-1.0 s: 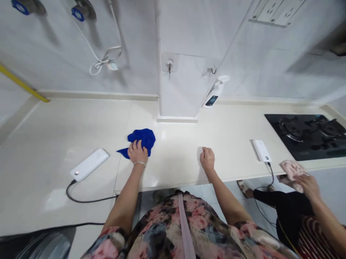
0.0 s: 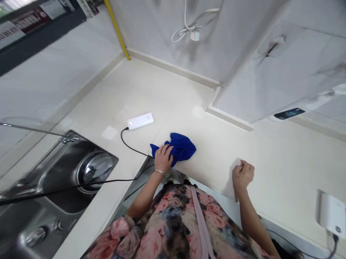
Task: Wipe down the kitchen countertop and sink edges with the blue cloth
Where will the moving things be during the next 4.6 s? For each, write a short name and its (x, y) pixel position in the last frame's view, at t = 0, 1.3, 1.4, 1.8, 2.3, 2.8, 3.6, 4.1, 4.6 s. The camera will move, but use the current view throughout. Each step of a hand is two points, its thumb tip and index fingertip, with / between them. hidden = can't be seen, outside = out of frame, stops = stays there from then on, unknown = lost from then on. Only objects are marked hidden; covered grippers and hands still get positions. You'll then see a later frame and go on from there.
blue cloth: (177, 148) (174, 187) (170, 197) (112, 256) (112, 192) (125, 172) (101, 146) (86, 136) (109, 149)
left hand: (171, 155)/(173, 147) (172, 180)/(176, 176) (164, 194)/(167, 189) (100, 252)/(105, 244) (121, 192)/(114, 188) (132, 174)/(130, 167) (106, 145)/(101, 140) (93, 134)/(88, 130) (116, 152)/(114, 145)
right hand: (242, 167)/(241, 160) (240, 167)/(237, 161) (233, 161)/(228, 158) (189, 142)/(184, 143) stops

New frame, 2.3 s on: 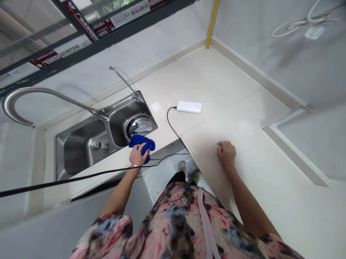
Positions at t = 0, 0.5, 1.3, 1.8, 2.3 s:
blue cloth: (142, 145) (157, 138) (151, 109) (145, 97) (155, 115)
left hand: (147, 150)/(144, 144) (160, 143)/(161, 136) (154, 110)/(152, 105) (149, 98)/(148, 93) (158, 120)/(159, 113)

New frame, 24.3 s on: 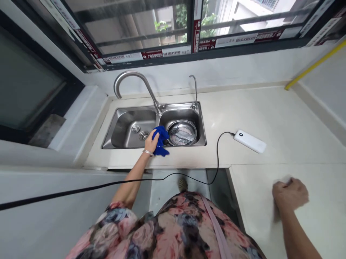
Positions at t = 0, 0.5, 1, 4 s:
blue cloth: (161, 140) (154, 157) (169, 155) (134, 155)
left hand: (158, 134)/(157, 130) (150, 164)/(151, 159) (168, 162)/(170, 156) (139, 158)/(135, 151)

